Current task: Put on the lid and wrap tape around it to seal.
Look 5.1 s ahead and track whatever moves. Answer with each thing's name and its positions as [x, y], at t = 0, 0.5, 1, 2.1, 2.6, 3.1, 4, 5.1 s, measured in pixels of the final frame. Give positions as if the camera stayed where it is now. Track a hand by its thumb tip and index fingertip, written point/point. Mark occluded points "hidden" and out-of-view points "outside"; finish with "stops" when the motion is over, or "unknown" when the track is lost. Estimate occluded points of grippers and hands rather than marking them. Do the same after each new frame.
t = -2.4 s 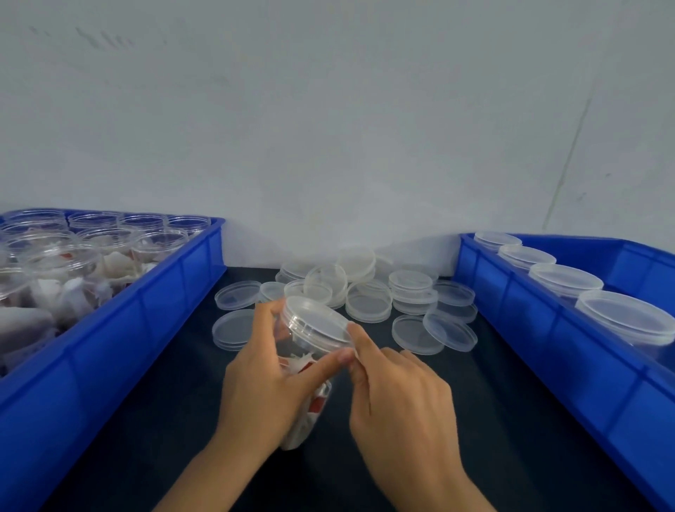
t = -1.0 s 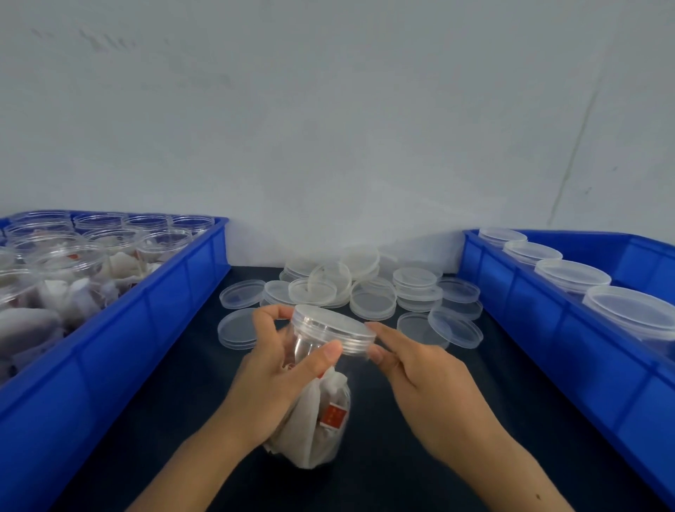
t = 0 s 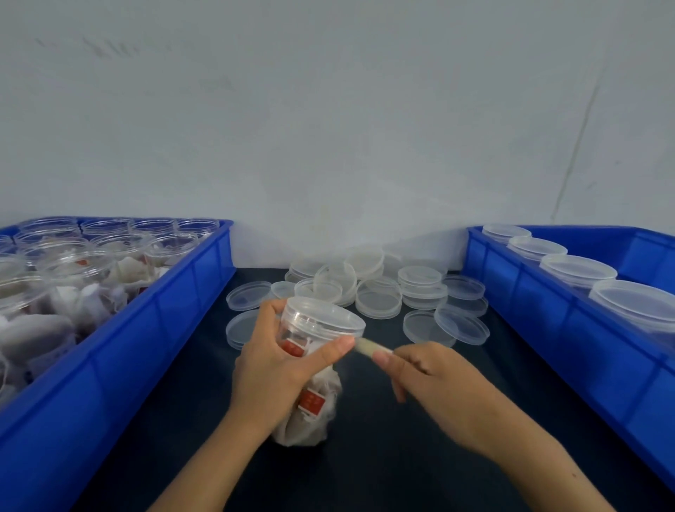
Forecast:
clear lidded jar of tea bags: [313, 373] [329, 391] [331, 376] [325, 386] [329, 387] [328, 368] [326, 387] [326, 366]
roll of clear tape: [374, 349] [393, 337] [382, 364] [396, 343] hidden hidden [392, 338] hidden
left hand: [350, 347]/[310, 310] [358, 364]/[341, 313] [323, 320]/[320, 291] [367, 371]/[333, 316] [355, 372]/[318, 309] [389, 380]/[329, 304] [368, 378]/[327, 312] [384, 359]/[323, 295]
right hand: [372, 348]/[400, 395] [389, 341]/[402, 368] [378, 335]/[365, 296] [384, 342]/[367, 300] [382, 336]/[363, 324] [375, 358]/[367, 324] [390, 341]/[396, 366] [374, 347]/[369, 297]

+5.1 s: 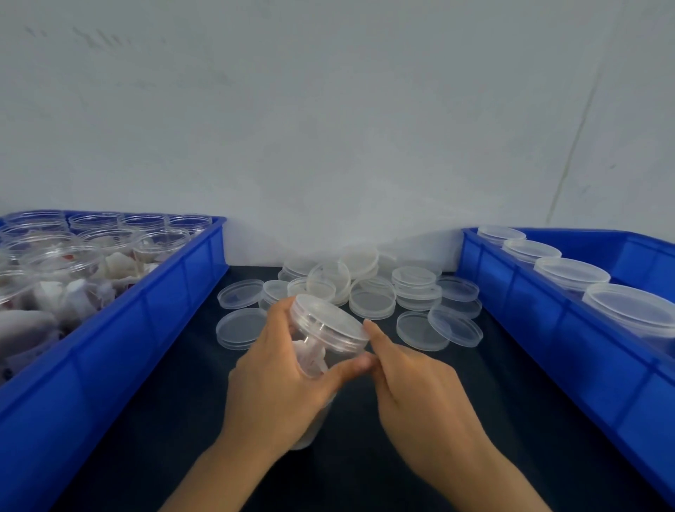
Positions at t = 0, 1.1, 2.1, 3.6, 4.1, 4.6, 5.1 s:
clear lidded jar of tea bags: [315, 367] [313, 388] [325, 378] [318, 394] [314, 389] [320, 394] [320, 384]
roll of clear tape: hidden [387, 338] [385, 342] [388, 332] [411, 318] [392, 325] [387, 339]
left hand: [375, 361]/[314, 294] [351, 372]/[322, 306] [304, 321]/[314, 288] [344, 374]/[324, 314] [334, 354]/[320, 316] [342, 365]/[326, 312] [342, 330]/[327, 307]
right hand: [365, 348]/[362, 297] [387, 349]/[396, 366] [362, 344]/[385, 371] [390, 344]/[392, 353] [391, 336]/[405, 345] [387, 342]/[394, 346] [365, 343]/[381, 367]

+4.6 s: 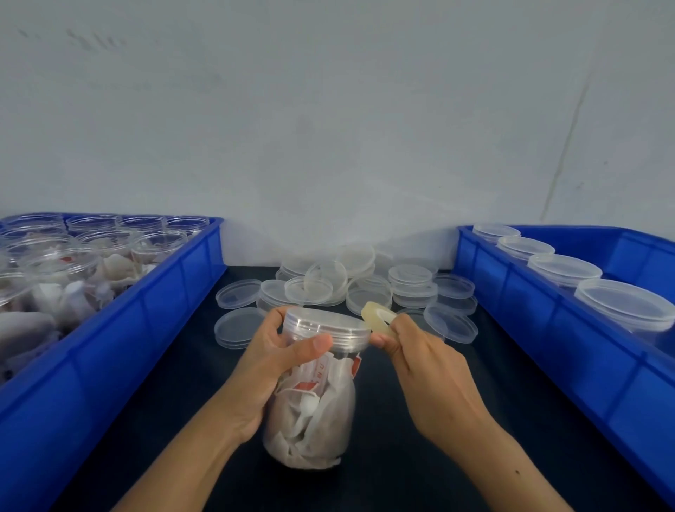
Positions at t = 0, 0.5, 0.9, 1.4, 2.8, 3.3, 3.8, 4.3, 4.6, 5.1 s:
clear lidded jar of tea bags: [315, 390] [315, 379] [306, 375] [308, 377] [317, 361] [316, 356] [316, 333] [332, 320] [338, 322] [340, 330]
roll of clear tape: [386, 322] [381, 335] [382, 340] [397, 334] [365, 360] [374, 351] [411, 322] [421, 318] [426, 319] [413, 314]
left hand: [335, 360]/[322, 310] [336, 326]/[322, 305] [340, 349]/[310, 303] [342, 360]/[310, 305] [373, 383]/[317, 292] [370, 375]/[318, 289] [378, 356]/[311, 268] [370, 348]/[311, 266] [379, 342]/[325, 264] [369, 376]/[333, 278]
right hand: [380, 338]/[389, 342] [359, 340]/[376, 363] [341, 350]/[371, 370] [376, 350]/[401, 371] [356, 353]/[369, 380] [367, 350]/[365, 379] [365, 338]/[381, 353] [383, 318]/[408, 350] [387, 316]/[406, 350] [387, 317]/[416, 350]

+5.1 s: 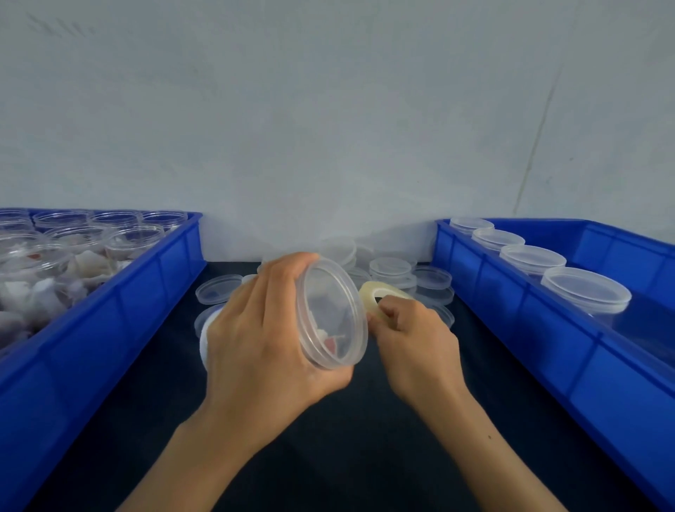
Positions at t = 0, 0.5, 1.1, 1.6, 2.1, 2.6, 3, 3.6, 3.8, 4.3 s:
clear lidded jar of tea bags: [320, 319] [326, 325] [343, 327] [324, 325] [293, 317] [286, 320] [300, 332] [319, 343] [321, 339] [379, 314]
roll of clear tape: [390, 302] [383, 304] [391, 290] [391, 320] [365, 360] stops
left hand: [348, 362]/[312, 269] [350, 370]/[318, 274] [386, 381]/[346, 272] [367, 362]/[320, 268] [359, 342]/[286, 255] [344, 341]/[272, 254] [354, 349]/[294, 263] [363, 349]/[317, 268] [364, 348]/[318, 263] [439, 307]/[376, 232]
right hand: [366, 306]/[393, 336] [364, 308]/[384, 337] [367, 309]/[374, 319] [362, 325]/[362, 340] [352, 306]/[336, 330] [338, 326]/[338, 327] [344, 320]/[348, 323] [365, 317]/[352, 298] [376, 305]/[355, 290] [416, 260]/[420, 254]

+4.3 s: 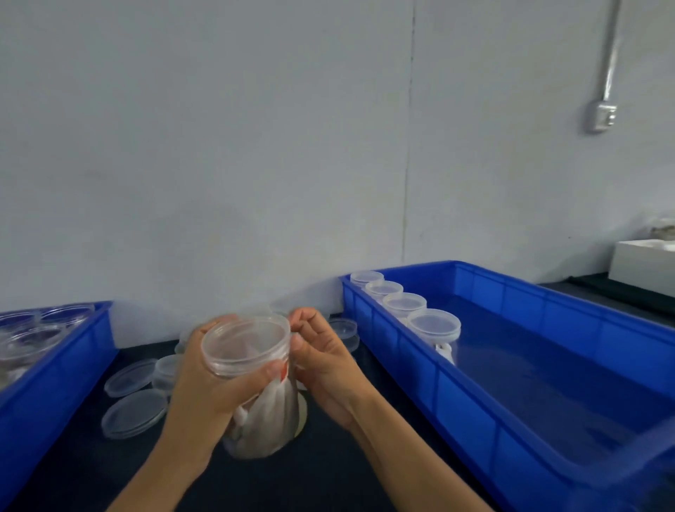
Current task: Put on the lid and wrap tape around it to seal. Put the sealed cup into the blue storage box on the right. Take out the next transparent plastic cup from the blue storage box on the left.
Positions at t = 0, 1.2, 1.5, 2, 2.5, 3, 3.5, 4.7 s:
clear lidded jar of tea bags: [255, 384] [408, 260] [401, 275] [397, 285] [392, 279] stops
clear plastic jar of tea bags: [29, 354] [29, 354] [29, 354] [29, 354] [29, 354] [29, 354] [22, 366] [88, 304]
left hand: [294, 371]/[251, 318] [384, 264]/[391, 237] [388, 268]/[385, 254] [388, 276]/[380, 281] [316, 288]/[316, 289] [113, 396]/[121, 393] outside [52, 265]/[42, 265]
right hand: [278, 337]/[285, 330] [397, 267]/[417, 235] [389, 280]/[409, 258] [398, 291]/[410, 275] [341, 281]/[333, 275] [123, 399]/[111, 396] [36, 396]/[12, 383] [33, 303]/[86, 251]

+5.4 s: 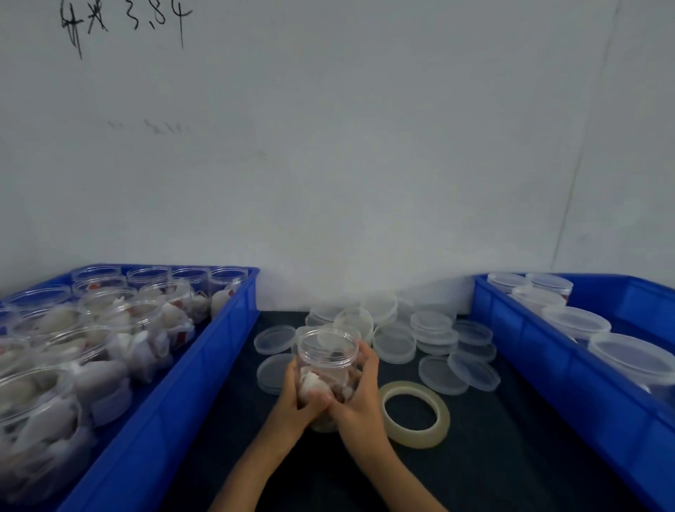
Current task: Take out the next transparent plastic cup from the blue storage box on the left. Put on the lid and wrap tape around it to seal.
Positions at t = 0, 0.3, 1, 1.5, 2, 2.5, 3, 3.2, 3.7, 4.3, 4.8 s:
clear plastic jar of tea bags: [327, 377] [328, 372] [323, 366] [343, 375] [364, 392] [367, 394] [354, 399] [360, 395] [358, 387] [359, 396] [369, 392]
round translucent plastic lid: [474, 371] [474, 371] [473, 364] [397, 386] [419, 384] [417, 390] [400, 384] [406, 388] [403, 382] [407, 387] [418, 386]
left hand: [341, 399]/[310, 346] [351, 423]/[311, 350] [347, 415]/[306, 357] [356, 421]/[321, 359] [340, 385]/[337, 354] [350, 371]/[344, 349] [334, 367]/[361, 406] [351, 369]/[348, 362] [349, 380]/[345, 357] [347, 379]/[359, 381] [364, 392]/[354, 370]
right hand: [313, 394]/[346, 340] [314, 395]/[353, 340] [447, 368]/[491, 350] [379, 415]/[404, 341] [417, 369]/[407, 353] [419, 372]/[403, 349] [395, 380]/[385, 344] [405, 368]/[391, 350] [395, 368]/[385, 343] [398, 380]/[393, 338] [416, 351]/[390, 369]

